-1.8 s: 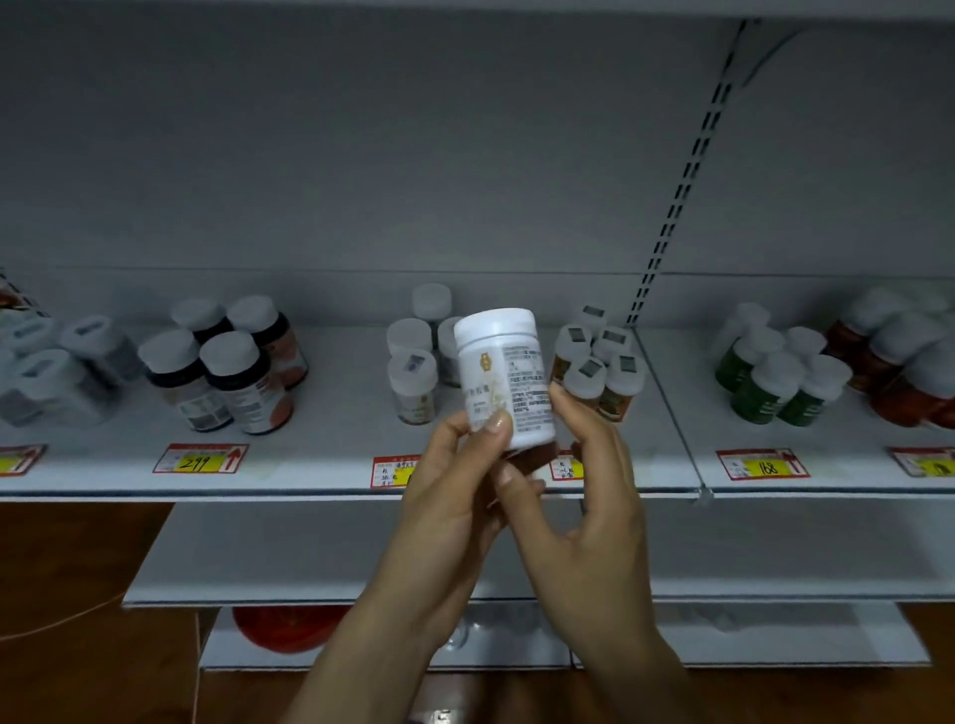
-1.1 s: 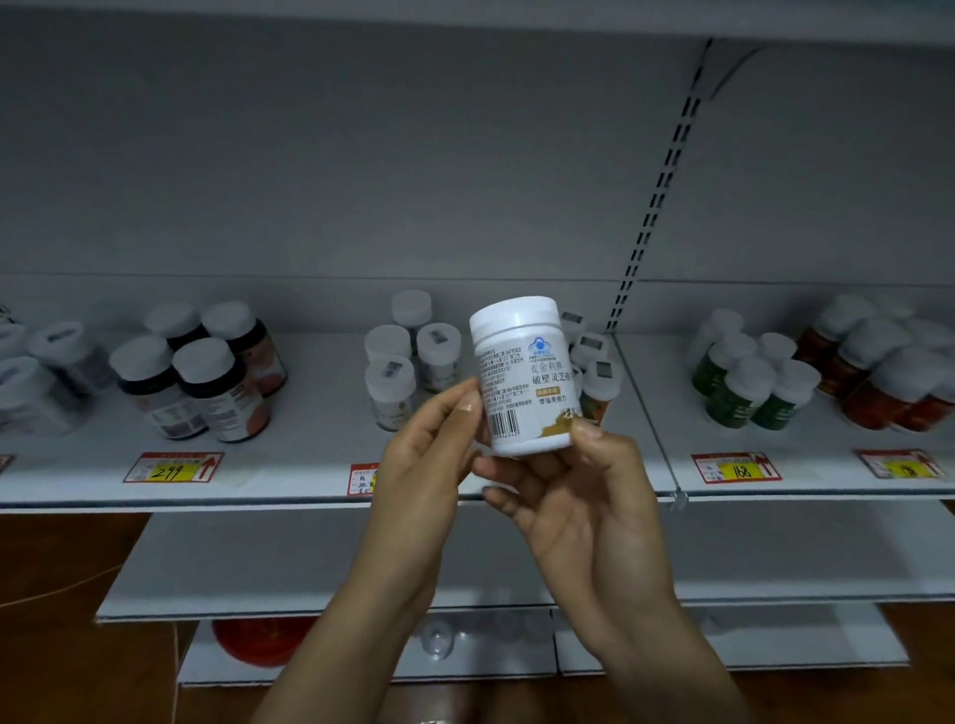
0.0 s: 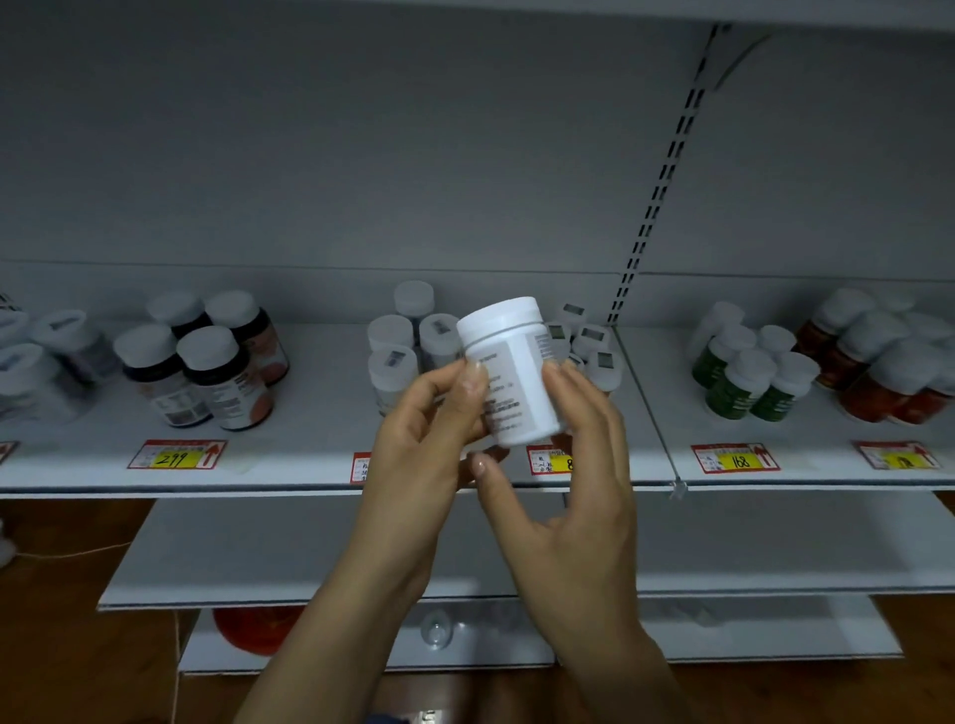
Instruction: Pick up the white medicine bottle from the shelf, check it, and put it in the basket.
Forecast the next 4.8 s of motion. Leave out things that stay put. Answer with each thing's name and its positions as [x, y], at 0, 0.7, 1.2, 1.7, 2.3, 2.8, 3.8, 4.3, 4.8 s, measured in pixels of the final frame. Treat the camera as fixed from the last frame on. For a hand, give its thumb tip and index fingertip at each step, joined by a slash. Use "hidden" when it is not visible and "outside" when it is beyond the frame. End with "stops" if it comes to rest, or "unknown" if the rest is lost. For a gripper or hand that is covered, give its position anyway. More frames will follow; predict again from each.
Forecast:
white medicine bottle with gold label and cap sticker: [509, 372] [514, 358] [384, 284] [402, 265] [396, 283] [400, 290] [363, 357] [363, 357] hidden
white medicine bottle with gold label and cap sticker: [392, 379] [392, 379] [392, 379] [392, 379] [392, 379] [392, 379] [360, 339] [311, 319] [328, 305]
left hand: [481, 382]/[500, 363] [512, 382]/[538, 361] [401, 323]/[411, 292] [392, 309]/[395, 276] [411, 318]/[425, 296] [430, 344]/[387, 272] [390, 358]/[347, 321] [326, 322]/[342, 288] [301, 308]/[317, 262]
right hand: [477, 456]/[545, 357] [580, 382]/[493, 379] [391, 364]/[427, 284] [385, 321]/[428, 293] [467, 308]/[367, 338] [379, 343]/[430, 271] [399, 390]/[449, 332] [323, 372]/[347, 301] [342, 329]/[350, 336]

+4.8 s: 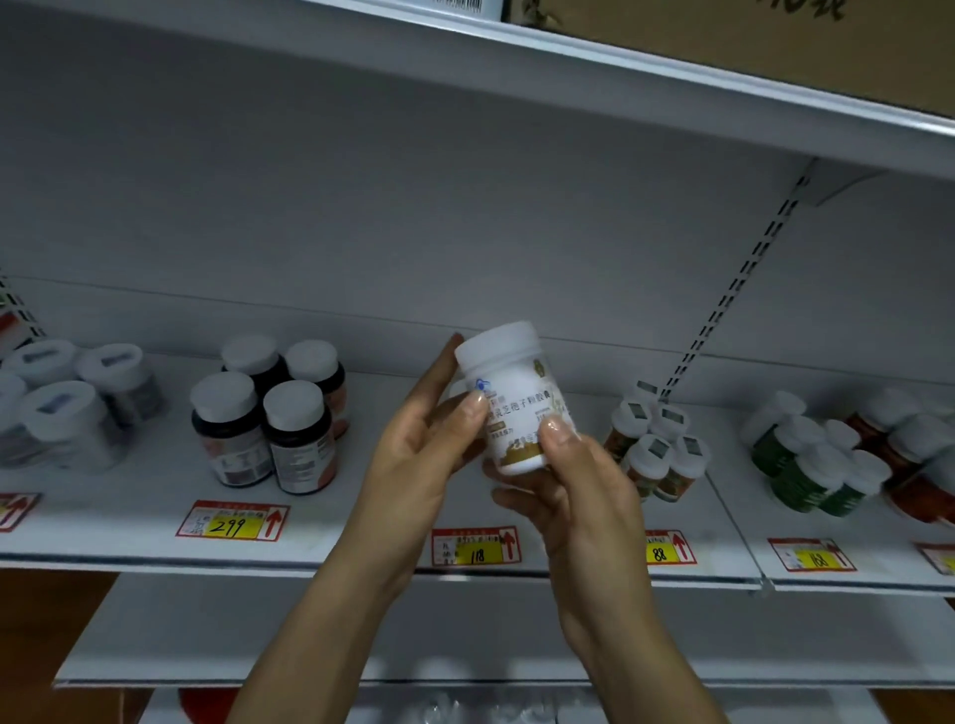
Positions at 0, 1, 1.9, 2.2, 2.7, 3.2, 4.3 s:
white medicine bottle with gold label and cap sticker: [516, 399] [528, 386] [445, 391] [479, 450] [490, 447] stops
white medicine bottle with gold label and cap sticker: [522, 403] [522, 403] [522, 403] [522, 403] [546, 360] [538, 389] [540, 399]
left hand: [488, 399]/[476, 342] [486, 405]/[499, 364] [483, 435]/[431, 394] [496, 484]/[464, 447] [504, 436]/[440, 379] [494, 410]/[557, 427] [557, 446]/[525, 427]
right hand: [538, 428]/[510, 425] [482, 445]/[553, 380] [526, 406]/[517, 439] [521, 392]/[543, 368] [532, 366]/[551, 339] [609, 369]/[561, 357] [561, 409]/[528, 385]

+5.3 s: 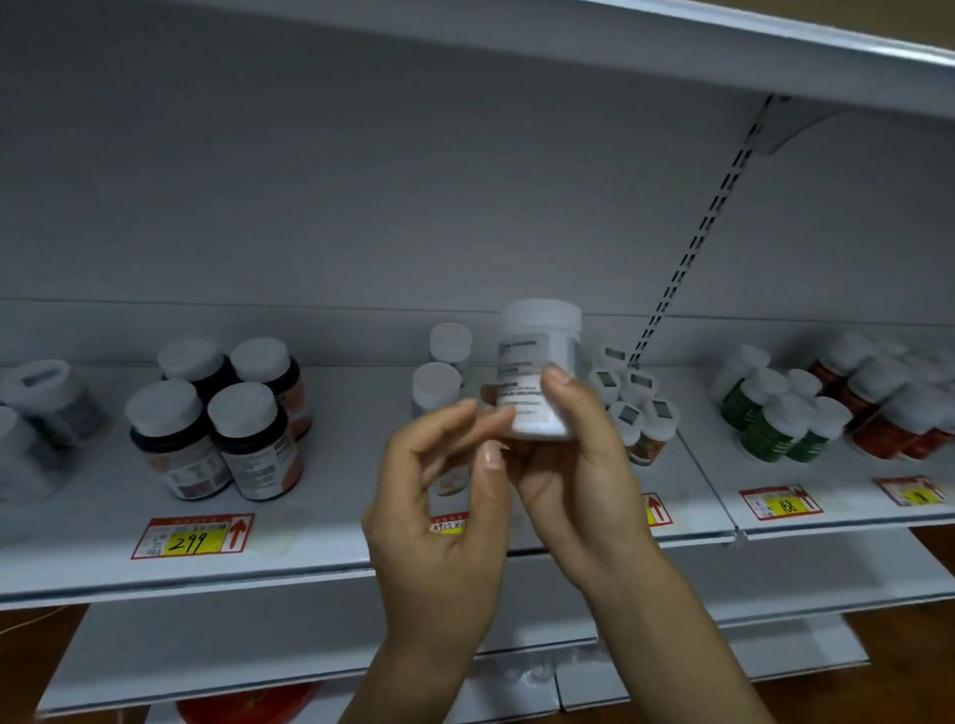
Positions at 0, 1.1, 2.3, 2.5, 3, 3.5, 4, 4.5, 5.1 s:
white medicine bottle with gold label and cap sticker: [539, 370] [513, 371] [483, 394] hidden hidden hidden hidden hidden [489, 387]
white medicine bottle with gold label and plain cap: [437, 388] [437, 388] [437, 388] [431, 375] [447, 367] [470, 418] [549, 410] [544, 394] [762, 355]
left hand: [489, 441]/[478, 401] [502, 415]/[476, 364] [485, 430]/[405, 371] [479, 435]/[411, 375] [505, 429]/[432, 354] [454, 401]/[534, 406] [488, 399]/[582, 421] [516, 405]/[521, 393] [581, 436]/[572, 381]
right hand: [531, 372]/[502, 370] [495, 388]/[534, 330] [436, 371]/[467, 337] [421, 385]/[446, 359] [506, 326]/[501, 331] [521, 396]/[511, 349] [561, 421]/[563, 345] [588, 396]/[594, 350] [628, 394]/[621, 342]

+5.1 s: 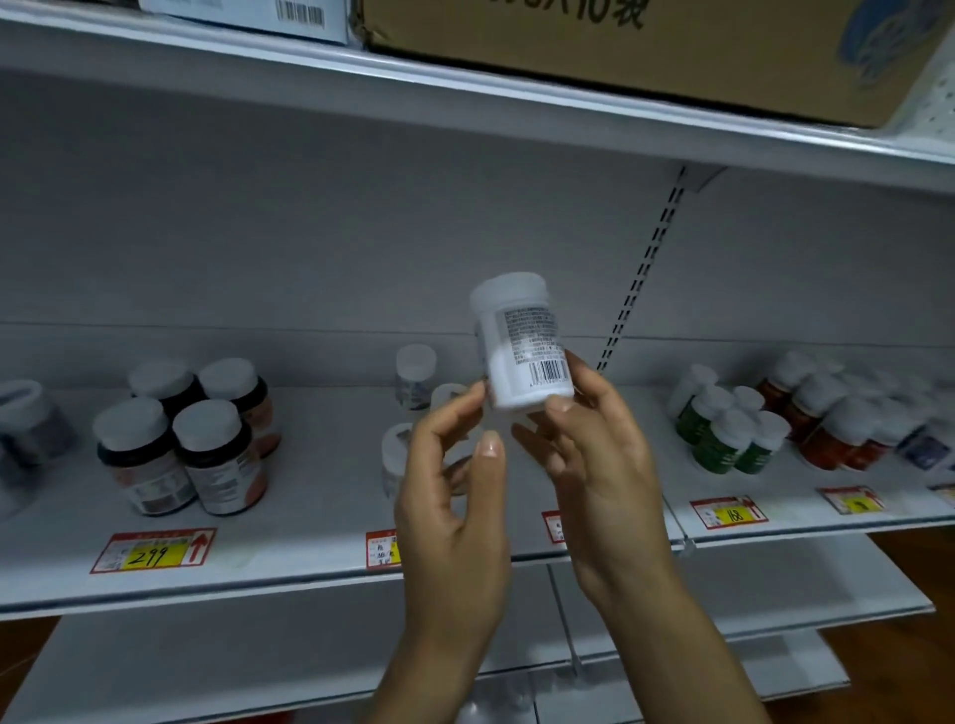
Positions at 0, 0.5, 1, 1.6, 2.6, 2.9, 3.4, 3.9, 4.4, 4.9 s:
white medicine bottle with gold label and plain cap: [521, 342] [661, 404] [673, 452] outside outside outside outside outside outside outside
left hand: [493, 435]/[491, 388] [594, 415]/[575, 396] [673, 480]/[652, 439] outside outside outside outside outside outside outside
right hand: [542, 399]/[543, 355] [706, 421]/[616, 419] [651, 521]/[649, 463] outside outside outside outside outside outside outside

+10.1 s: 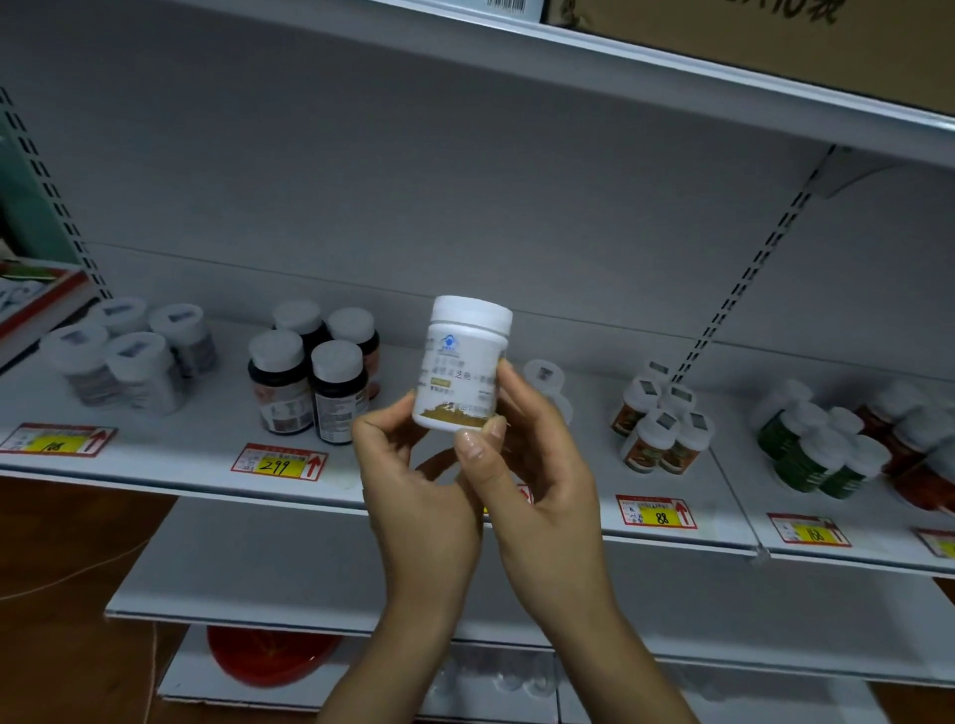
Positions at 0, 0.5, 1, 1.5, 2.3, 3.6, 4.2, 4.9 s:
white medicine bottle with gold label and plain cap: [463, 366] [514, 359] [547, 402] [519, 407] [571, 450] [548, 429] [536, 437] outside
left hand: [506, 423]/[429, 395] [491, 437]/[465, 382] [527, 411]/[547, 401] [567, 425]/[496, 366] [604, 528]/[560, 384] [528, 491]/[511, 401] [544, 449]/[532, 476] outside
right hand: [461, 442]/[490, 358] [509, 389]/[515, 367] [552, 403]/[486, 406] [571, 407]/[512, 399] [619, 408]/[511, 437] [533, 470]/[572, 445] [507, 381]/[530, 402] outside

